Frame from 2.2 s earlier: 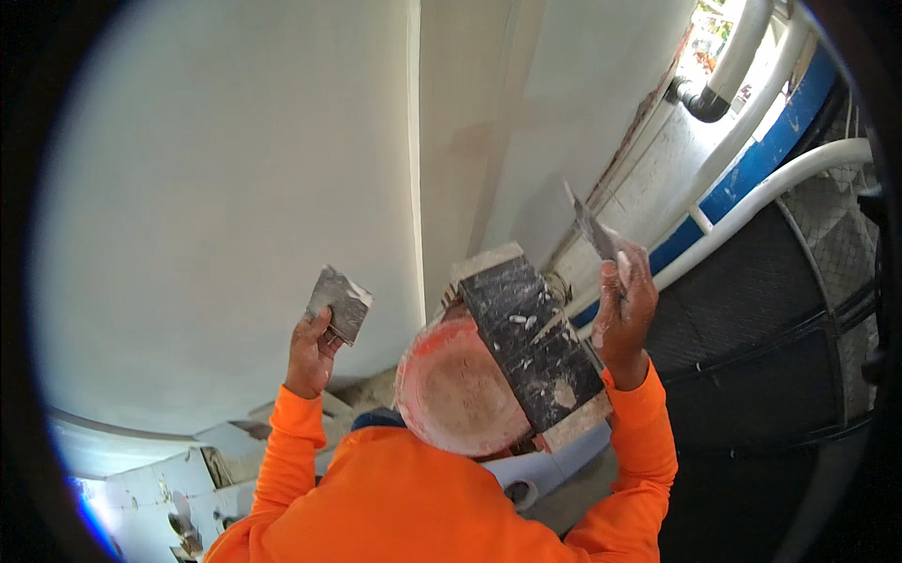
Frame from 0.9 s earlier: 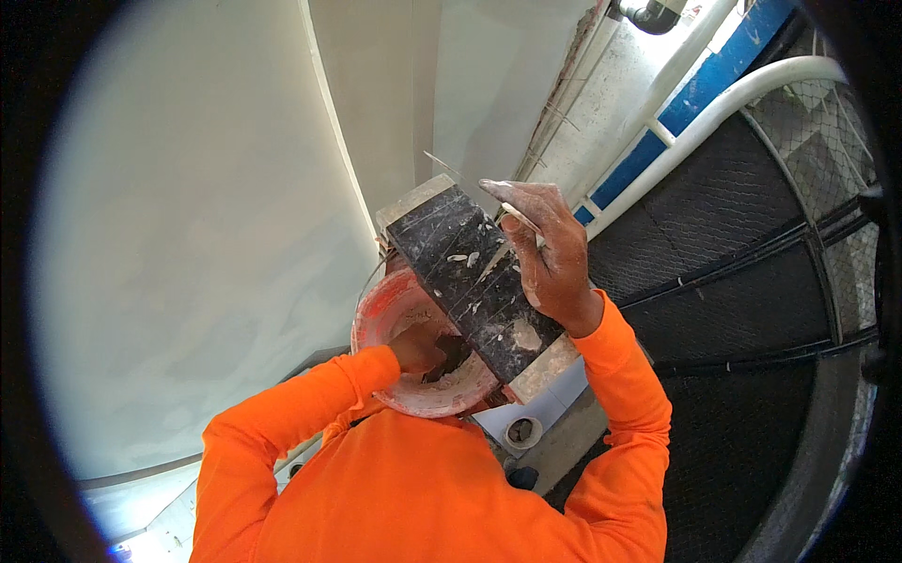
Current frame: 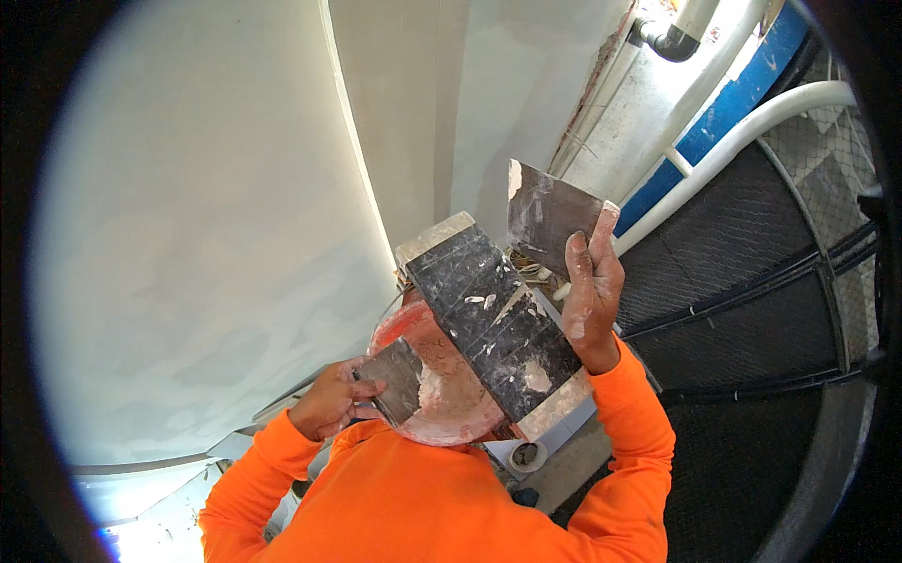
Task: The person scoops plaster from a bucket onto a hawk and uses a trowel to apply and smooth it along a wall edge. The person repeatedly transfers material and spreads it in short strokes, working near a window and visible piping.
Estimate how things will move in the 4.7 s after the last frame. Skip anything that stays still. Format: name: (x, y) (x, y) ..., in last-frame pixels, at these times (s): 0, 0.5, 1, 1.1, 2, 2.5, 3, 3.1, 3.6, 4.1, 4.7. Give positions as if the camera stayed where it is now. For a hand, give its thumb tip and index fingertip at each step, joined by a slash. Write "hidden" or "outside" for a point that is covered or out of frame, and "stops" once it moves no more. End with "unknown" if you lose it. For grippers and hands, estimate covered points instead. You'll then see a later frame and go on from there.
small metal plaster scraper: (392, 380) (364, 344) (404, 322) (409, 324) (396, 300) (356, 278) (301, 205) (293, 199) (290, 175) (303, 180) (290, 186)
wide metal plaster scraper: (555, 222) (574, 242) (483, 302) (485, 308) (468, 257) (417, 271) (448, 138) (450, 117) (525, 177) (575, 249) hidden
left hand: (383, 381)/(392, 363) (346, 355)/(357, 332) (392, 362)/(397, 354) (393, 359)/(403, 353) (364, 308)/(382, 276) (326, 281)/(347, 253) (264, 213)/(286, 199) (257, 204)/(279, 192) (257, 166)/(279, 167) (275, 156)/(297, 158) (261, 165)/(284, 169)
right hand: (576, 235)/(593, 196) (571, 270)/(586, 221) (504, 293)/(494, 238) (510, 299)/(487, 262) (497, 273)/(470, 260) (474, 282)/(408, 285) (463, 131)/(450, 111) (462, 114)/(456, 93) (543, 174)/(567, 162) (601, 236)/(583, 230) unknown

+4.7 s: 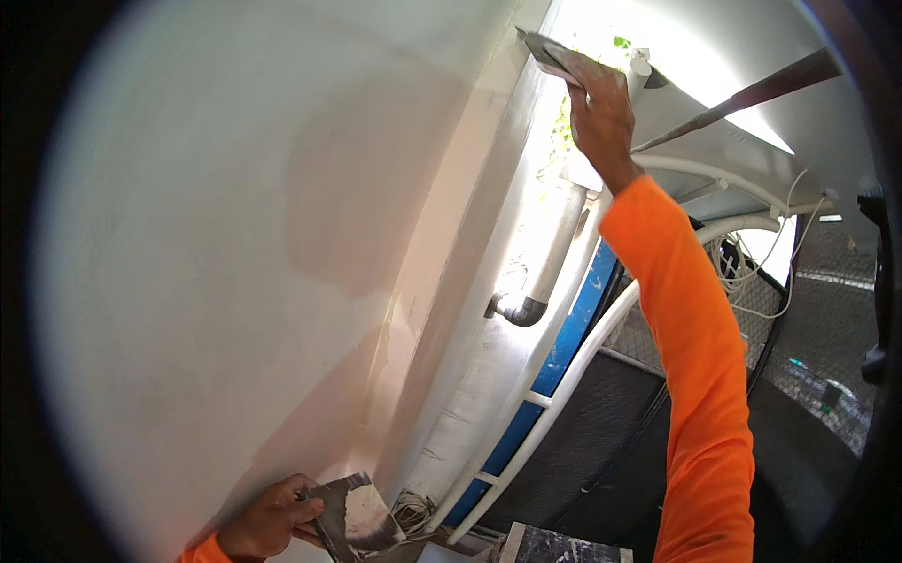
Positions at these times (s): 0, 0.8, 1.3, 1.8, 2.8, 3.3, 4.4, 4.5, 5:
wide metal plaster scraper: (551, 56) (562, 40) (538, 25) (507, 59) (493, 121) (495, 98) (559, 37) (562, 37) (571, 61)
right hand: (570, 80)/(561, 58) (600, 60)/(577, 37) (575, 34)/(550, 21) (548, 63)/(527, 54) (518, 140)/(504, 120) (540, 107)/(515, 89) (586, 52)/(551, 30) (591, 54)/(554, 34) (601, 84)/(576, 58)

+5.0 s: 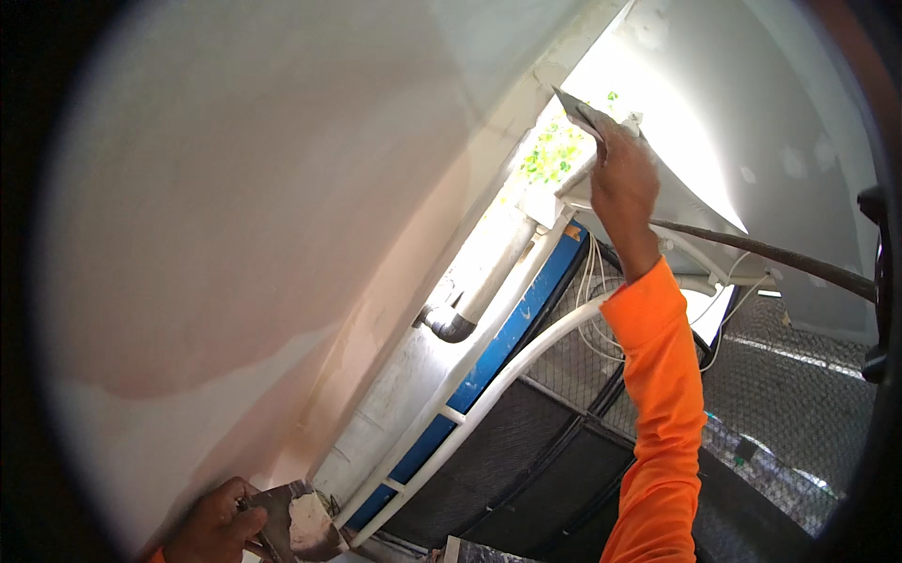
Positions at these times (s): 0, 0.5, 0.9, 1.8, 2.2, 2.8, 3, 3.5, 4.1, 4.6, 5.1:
wide metal plaster scraper: (581, 114) (550, 165) (561, 72) (569, 62) (540, 101) (541, 90) (539, 99) (529, 122) (502, 170) (606, 94) (580, 123)
right hand: (601, 142)/(586, 112) (571, 178)/(564, 156) (587, 101)/(571, 73) (590, 94)/(583, 81) (556, 116)/(548, 88) (551, 111)/(543, 83) (539, 122)/(536, 94) (520, 145)/(520, 111) (484, 195)/(489, 153) (600, 117)/(609, 105) (589, 138)/(579, 119)

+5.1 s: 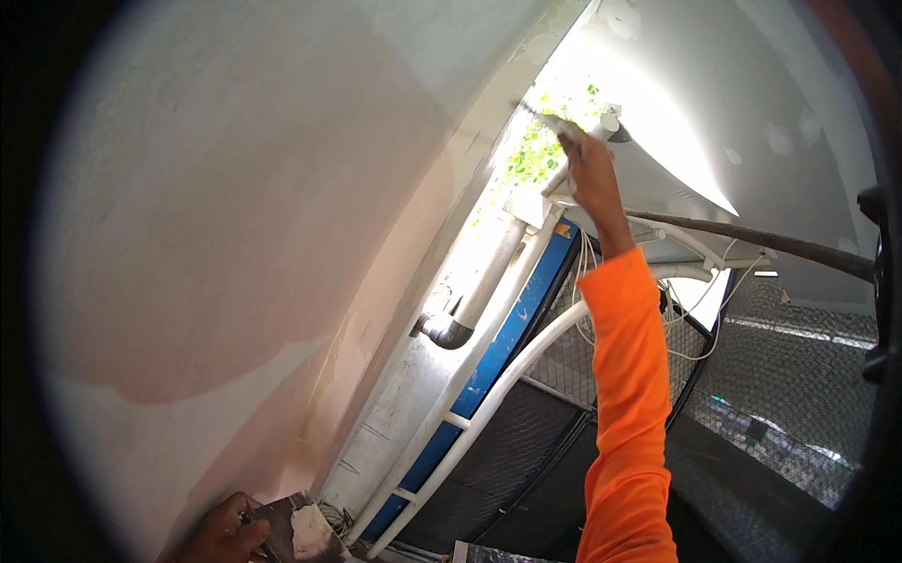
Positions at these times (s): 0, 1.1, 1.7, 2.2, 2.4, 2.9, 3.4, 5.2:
wide metal plaster scraper: (552, 124) (408, 492) (483, 306) (533, 98) (516, 110) (514, 104) (525, 79) (463, 221)
right hand: (563, 138)/(551, 120) (421, 526)/(399, 496) (488, 332)/(489, 319) (547, 128)/(533, 91) (529, 138)/(515, 102) (533, 133)/(519, 99) (545, 104)/(534, 75) (488, 246)/(486, 209)

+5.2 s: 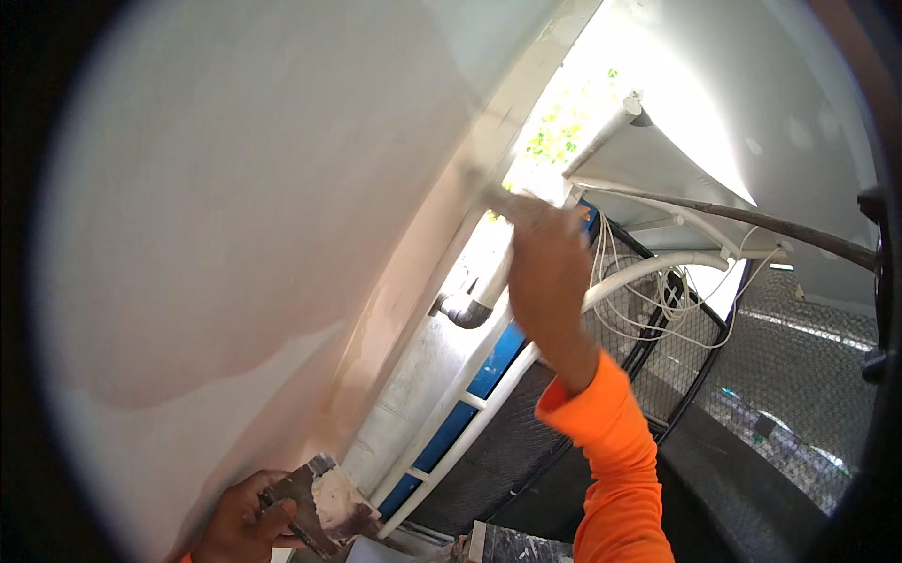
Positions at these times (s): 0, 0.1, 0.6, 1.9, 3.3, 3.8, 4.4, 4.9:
wide metal plaster scraper: (493, 194) (590, 94) (588, 75) (414, 488) (519, 142) (500, 167) (509, 133) (497, 159)
right hand: (518, 219)/(515, 183) (597, 118)/(596, 107) (585, 85)/(597, 81) (415, 498)/(396, 474) (533, 174)/(523, 133) (509, 196)/(502, 159) (519, 159)/(513, 124) (501, 188)/(498, 152)

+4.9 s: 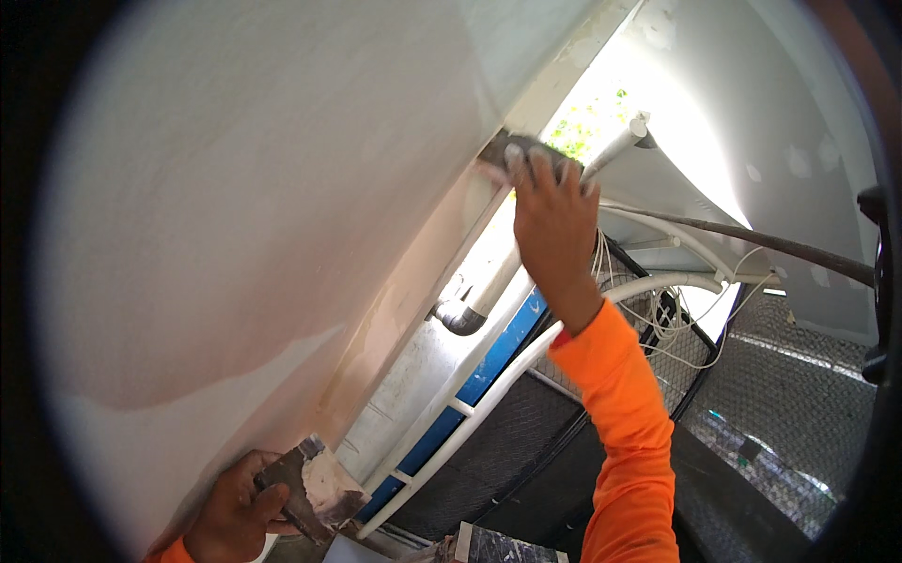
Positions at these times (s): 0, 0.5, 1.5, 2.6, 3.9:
wide metal plaster scraper: (519, 158) (517, 156) (407, 476) (526, 287) (531, 140)
right hand: (520, 186)/(521, 151) (521, 178)/(515, 144) (405, 506)/(390, 479) (541, 301)/(555, 244) (533, 165)/(526, 130)

